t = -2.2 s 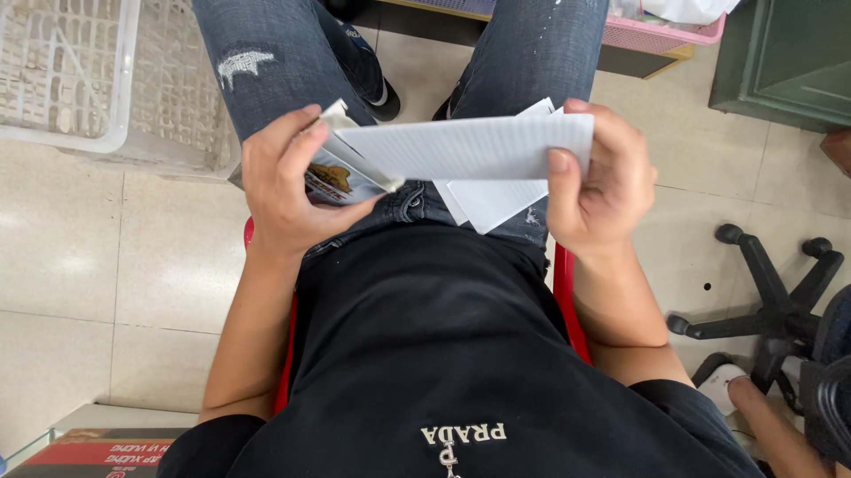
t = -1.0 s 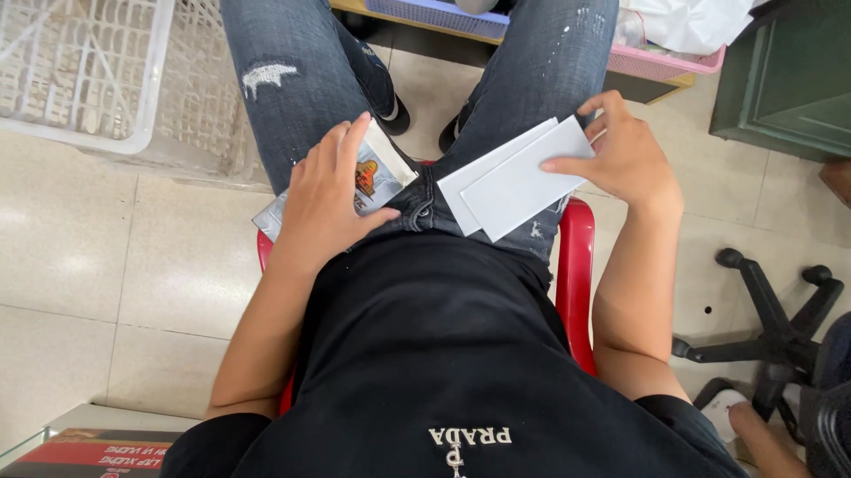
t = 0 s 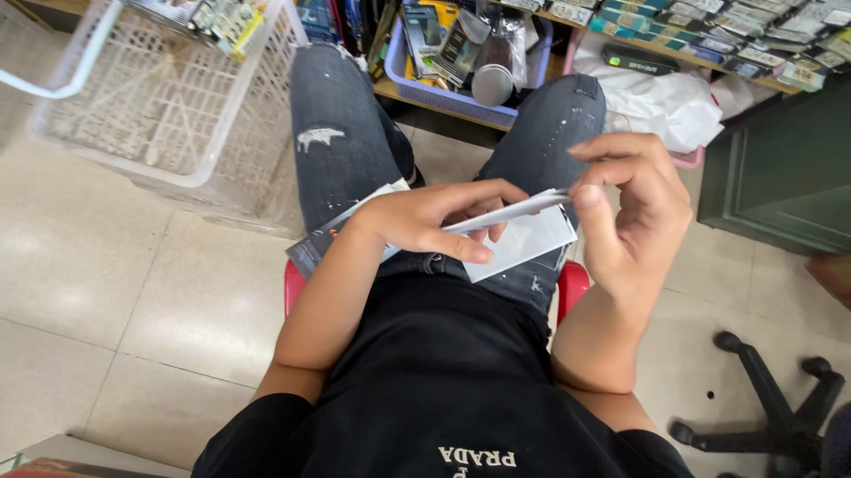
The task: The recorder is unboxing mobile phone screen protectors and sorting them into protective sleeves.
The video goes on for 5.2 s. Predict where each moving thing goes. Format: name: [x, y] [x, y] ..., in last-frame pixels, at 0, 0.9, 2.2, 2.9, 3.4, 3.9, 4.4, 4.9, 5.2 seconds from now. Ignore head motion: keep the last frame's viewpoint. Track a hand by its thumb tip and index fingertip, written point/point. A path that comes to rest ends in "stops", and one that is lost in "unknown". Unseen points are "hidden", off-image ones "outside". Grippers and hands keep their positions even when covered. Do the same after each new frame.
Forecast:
white protective sleeve: [499, 215] [460, 221] [389, 87] [475, 144] [468, 178] [460, 179] [473, 174] [477, 191] [477, 185]
plain black screen protector: hidden [681, 210] [441, 155] [488, 205] [506, 200] [520, 190] [662, 157] [603, 155] [575, 149]
left hand: [488, 262]/[532, 213] [462, 253]/[495, 228] [380, 138]/[462, 138] [463, 172]/[538, 210] [472, 201]/[496, 183] [461, 172]/[467, 159] [464, 181]/[463, 156] [471, 187]/[474, 169] [473, 179]/[472, 163]
right hand: [580, 177]/[582, 181] [814, 193]/[794, 191] [417, 284]/[397, 223] [590, 186]/[546, 88] [543, 180]/[555, 145] [553, 187]/[560, 173] [747, 178]/[817, 154] [666, 155]/[732, 136] [642, 176]/[678, 144]

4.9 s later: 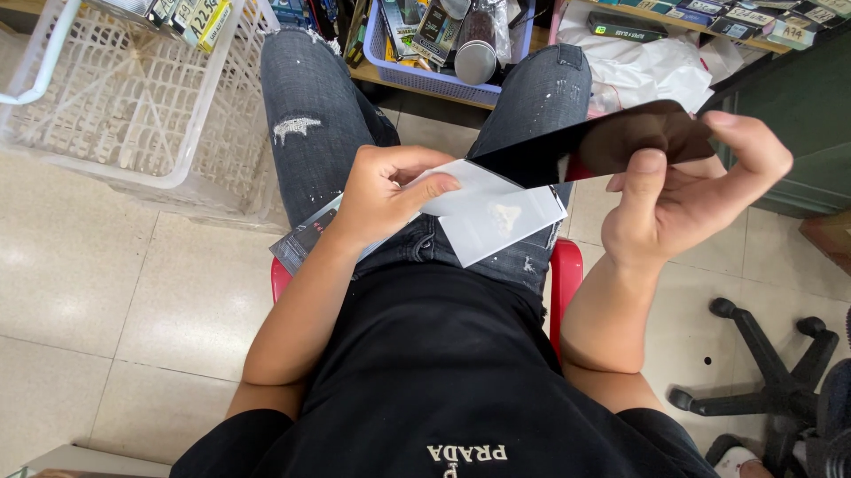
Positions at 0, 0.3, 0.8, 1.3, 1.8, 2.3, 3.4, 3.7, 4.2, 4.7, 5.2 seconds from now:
printed screen protector box: [314, 234] [314, 234] [314, 234] [314, 234] [363, 211] [365, 223] [366, 229] [371, 237] [376, 236] [393, 213] [344, 227]
white protective sleeve: [459, 189] [457, 183] [437, 181] [448, 183] [481, 155] [437, 182] [457, 196] [485, 203] [445, 219] hidden hidden
plain black screen protector: [585, 146] [555, 142] [499, 152] hidden hidden hidden hidden hidden hidden hidden hidden
left hand: [452, 185]/[454, 166] [453, 177]/[452, 159] [437, 162]/[437, 146] [439, 173]/[445, 157] [414, 198]/[406, 160] [391, 243]/[372, 181] [405, 248]/[382, 180] [411, 254]/[389, 188] [422, 259]/[400, 190] [421, 243]/[412, 161] [426, 223]/[406, 150]
right hand: [650, 144]/[719, 121] [626, 167]/[662, 131] [553, 150]/[575, 141] [482, 210]/[497, 156] [531, 150]/[547, 142] [485, 181]/[500, 171] [506, 196]/[509, 160] [544, 194]/[545, 166] [485, 235]/[485, 166] [513, 226]/[534, 158] [551, 192]/[561, 183]

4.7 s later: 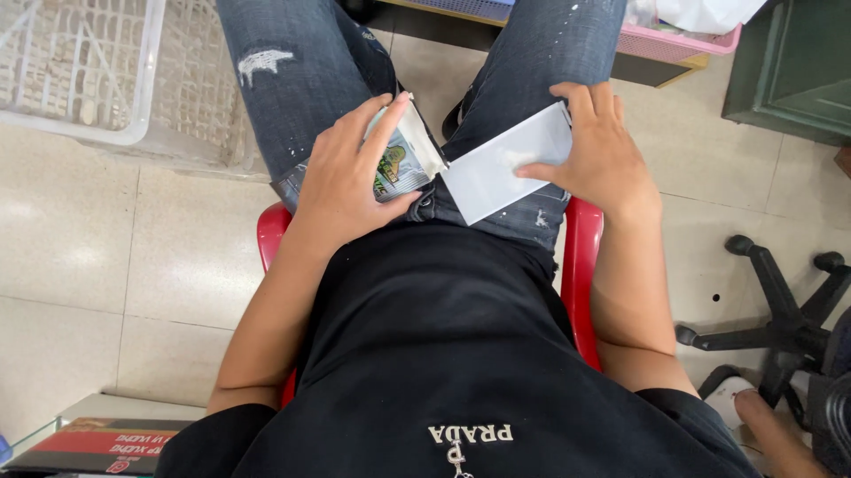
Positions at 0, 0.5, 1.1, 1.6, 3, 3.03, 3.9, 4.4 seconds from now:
printed screen protector box: [386, 162] [331, 184] stops
white protective sleeve: [511, 162] [522, 156] [536, 165] [546, 153] [541, 164] stops
black screen protector with gold logo: hidden hidden hidden hidden [582, 146] [568, 154] [434, 115] [458, 132]
left hand: [419, 196]/[405, 98] [424, 174]/[398, 83] [523, 164]/[514, 130] [516, 139]/[506, 133] [491, 157]/[493, 110] [488, 157]/[500, 121] [384, 104]/[466, 101] [410, 119]/[468, 126]
right hand: [525, 174]/[555, 90] [571, 131]/[584, 120] [565, 157]/[578, 116] [581, 139]/[579, 131] [712, 73]/[687, 85] [690, 76]/[667, 87] [412, 269]/[391, 214] [479, 243]/[426, 158]

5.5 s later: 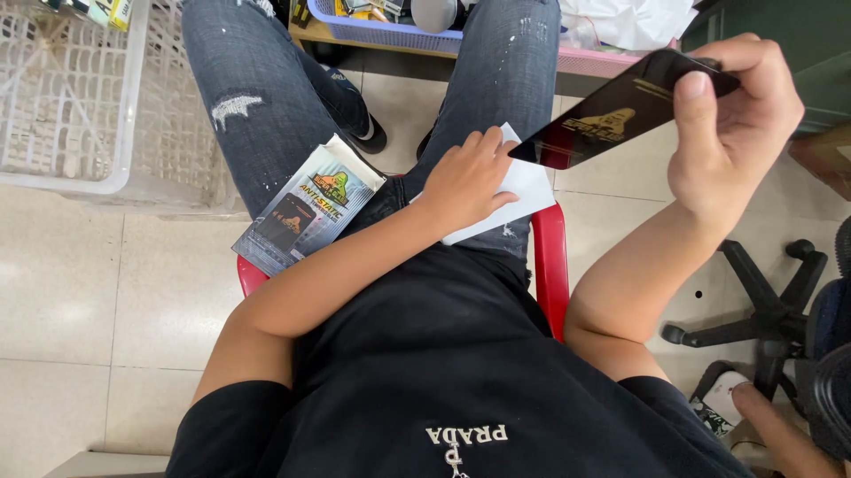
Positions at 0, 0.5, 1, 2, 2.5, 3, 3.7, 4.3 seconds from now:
white protective sleeve: [503, 173] [483, 170] [443, 175] [425, 163] [418, 172] [414, 184] [409, 170] [403, 169]
black screen protector with gold logo: [618, 113] [688, 89] [647, 101] [566, 125] [527, 125] [464, 122] [437, 112] [423, 126]
left hand: [518, 197]/[514, 151] [495, 160]/[489, 146] [449, 173]/[447, 152] [438, 157]/[430, 122] [435, 153]/[434, 131] [421, 149]/[419, 127] [379, 130]/[382, 100] [376, 125]/[392, 94]
right hand: [688, 74]/[691, 81] [826, 70]/[809, 40] [807, 111]/[806, 73] [685, 127]/[716, 118] [605, 111]/[631, 97] [482, 161]/[502, 68] [475, 142]/[538, 80] [475, 138]/[537, 75]

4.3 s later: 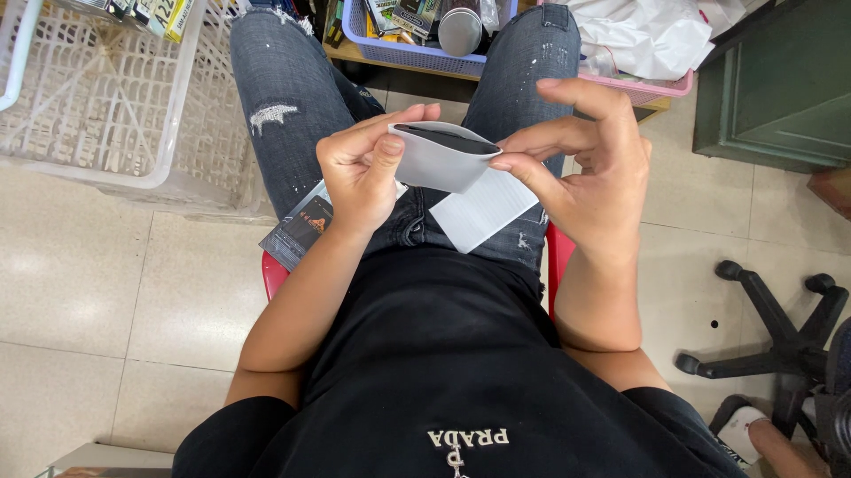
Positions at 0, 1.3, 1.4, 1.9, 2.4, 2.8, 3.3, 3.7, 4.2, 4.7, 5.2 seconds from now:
printed screen protector box: [306, 223] [345, 193] [344, 198] [350, 218] [354, 220] [354, 217] [351, 213] stops
white protective sleeve: [441, 158] [429, 140] [445, 146] [463, 182] [467, 184] [463, 171] [467, 173] [460, 182] [474, 176] stops
left hand: [402, 137]/[418, 110] [380, 217]/[348, 141] [380, 220]/[343, 145] [394, 240]/[365, 171] [401, 244]/[381, 172] [404, 243]/[383, 167] [405, 241]/[374, 161] [402, 237]/[352, 161] [407, 241]/[380, 170] stops
right hand: [493, 152]/[554, 96] [475, 142]/[490, 132] [495, 150]/[510, 139] [521, 175]/[539, 165] [516, 175]/[534, 159] [506, 169]/[527, 146] [517, 173]/[542, 152] [517, 182]/[543, 162] [520, 168]/[542, 149] [514, 159]/[533, 142] [515, 166]/[537, 147]

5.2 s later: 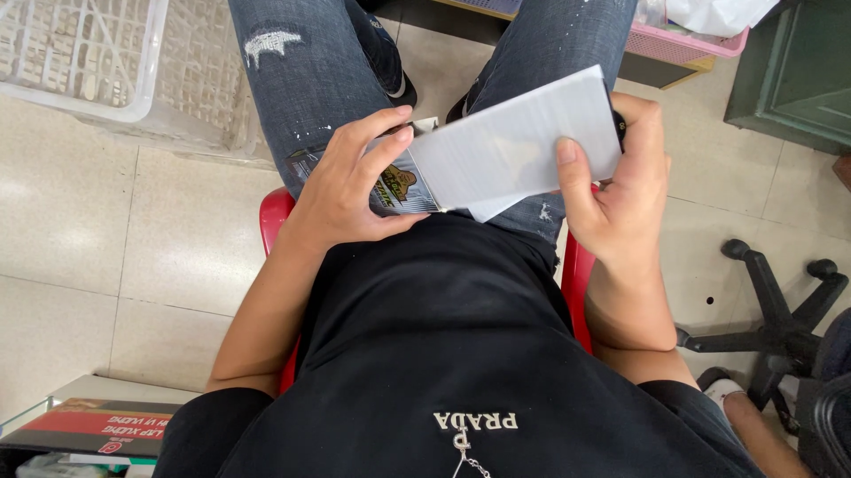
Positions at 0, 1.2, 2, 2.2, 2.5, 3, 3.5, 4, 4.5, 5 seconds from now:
printed screen protector box: [383, 178] [379, 175] [381, 157] [371, 156] [355, 169] stops
white protective sleeve: [512, 143] [438, 161] hidden hidden hidden hidden hidden hidden hidden hidden
white protective sleeve: [492, 208] [492, 208] [518, 161] [515, 162] [507, 163] [502, 214] [474, 188] [485, 207] stops
left hand: [428, 211]/[409, 130] [428, 206]/[410, 125] [419, 191]/[405, 89] [399, 192]/[386, 92] [421, 179]/[390, 83] [498, 259]/[543, 214] [489, 231]/[523, 186] [498, 252]/[524, 214] [499, 237]/[525, 198] [497, 244]/[524, 199]
right hand: [565, 138]/[594, 119] [473, 199]/[464, 155] [537, 143]/[561, 84] [547, 155]/[579, 105] [551, 145]/[568, 108] [543, 215]/[544, 196] [506, 193]/[514, 165] [519, 220]/[521, 201] [525, 200]/[538, 184] [526, 215]/[533, 186]

